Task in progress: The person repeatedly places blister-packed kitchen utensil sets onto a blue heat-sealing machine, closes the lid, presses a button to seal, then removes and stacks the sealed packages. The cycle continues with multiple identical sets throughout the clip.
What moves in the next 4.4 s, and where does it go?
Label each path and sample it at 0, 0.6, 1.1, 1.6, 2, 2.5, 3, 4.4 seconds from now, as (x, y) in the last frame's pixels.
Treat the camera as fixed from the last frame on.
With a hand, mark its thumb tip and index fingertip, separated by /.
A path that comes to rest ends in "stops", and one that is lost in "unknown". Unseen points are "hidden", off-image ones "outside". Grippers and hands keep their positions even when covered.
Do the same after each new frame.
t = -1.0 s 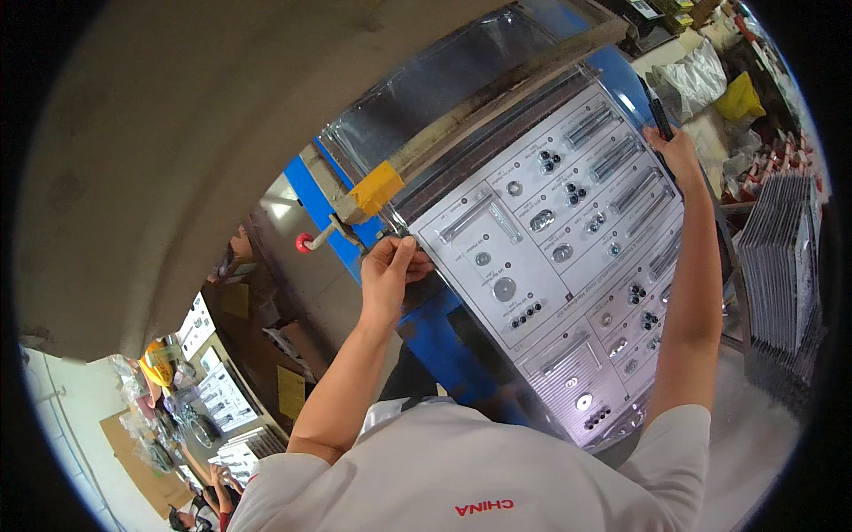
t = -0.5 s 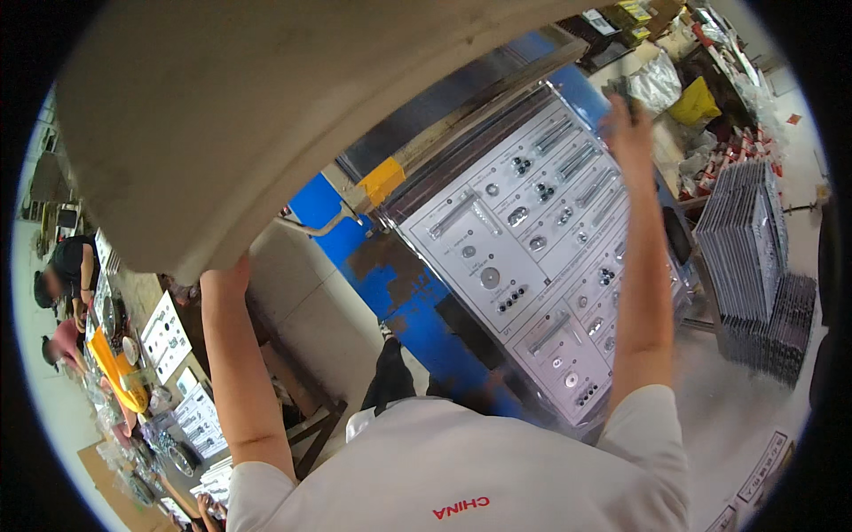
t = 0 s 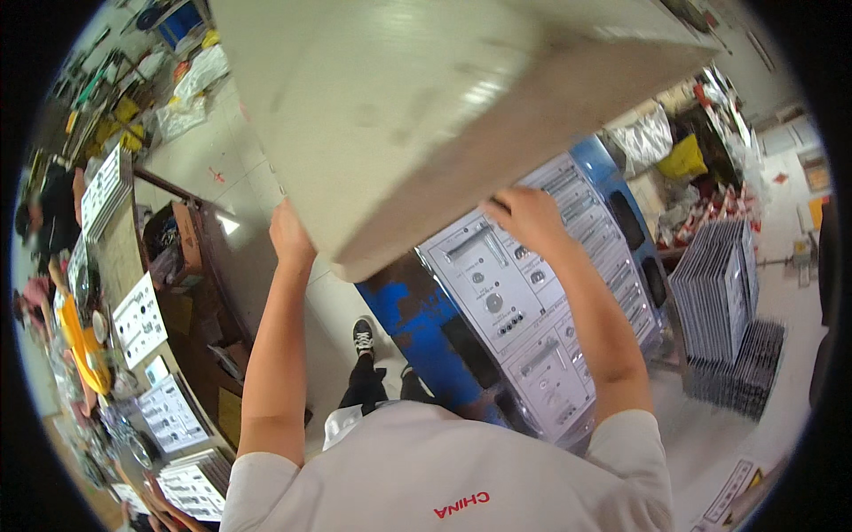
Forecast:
white blister-packed hardware sheet: (549, 293) (549, 293) (549, 293) (549, 320) (548, 306) (564, 351) (546, 302) (550, 314)
black utility knife: (499, 203) (454, 254) (407, 307) (616, 352) (641, 359) (679, 284) (569, 251) (567, 296)
left hand: (312, 197)/(305, 196) (286, 186)/(296, 191) (288, 173)/(298, 170) (288, 185)/(291, 183) (418, 244)/(425, 246) (486, 460)/(485, 457) (478, 441)/(475, 440) (403, 455)/(400, 445)
right hand: (488, 204)/(490, 188) (589, 165)/(586, 152) (427, 302)/(419, 289) (599, 356)/(603, 355) (632, 356)/(628, 356) (666, 281)/(670, 277) (564, 248)/(581, 234) (522, 307)/(523, 284)

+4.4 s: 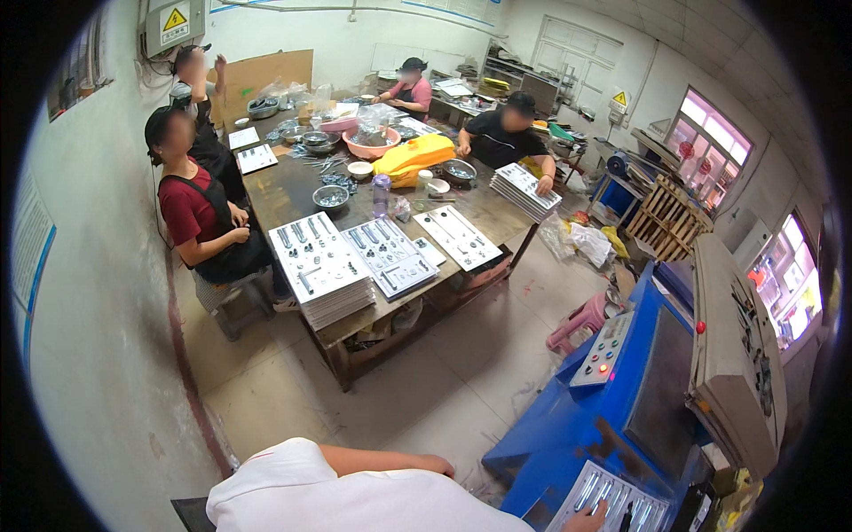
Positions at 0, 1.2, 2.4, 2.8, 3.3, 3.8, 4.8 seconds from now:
left hand: (455, 486)/(448, 484) (426, 441)/(422, 445) (482, 326)/(476, 335) (479, 316)/(472, 327) (483, 312)/(476, 323) (467, 340)/(460, 348) (376, 492)/(383, 493)
right hand: (597, 515)/(608, 507) (590, 497)/(597, 490) (580, 384)/(573, 381) (580, 385)/(569, 392) (563, 377)/(549, 380) (526, 390)/(519, 393) (387, 515)/(384, 505)

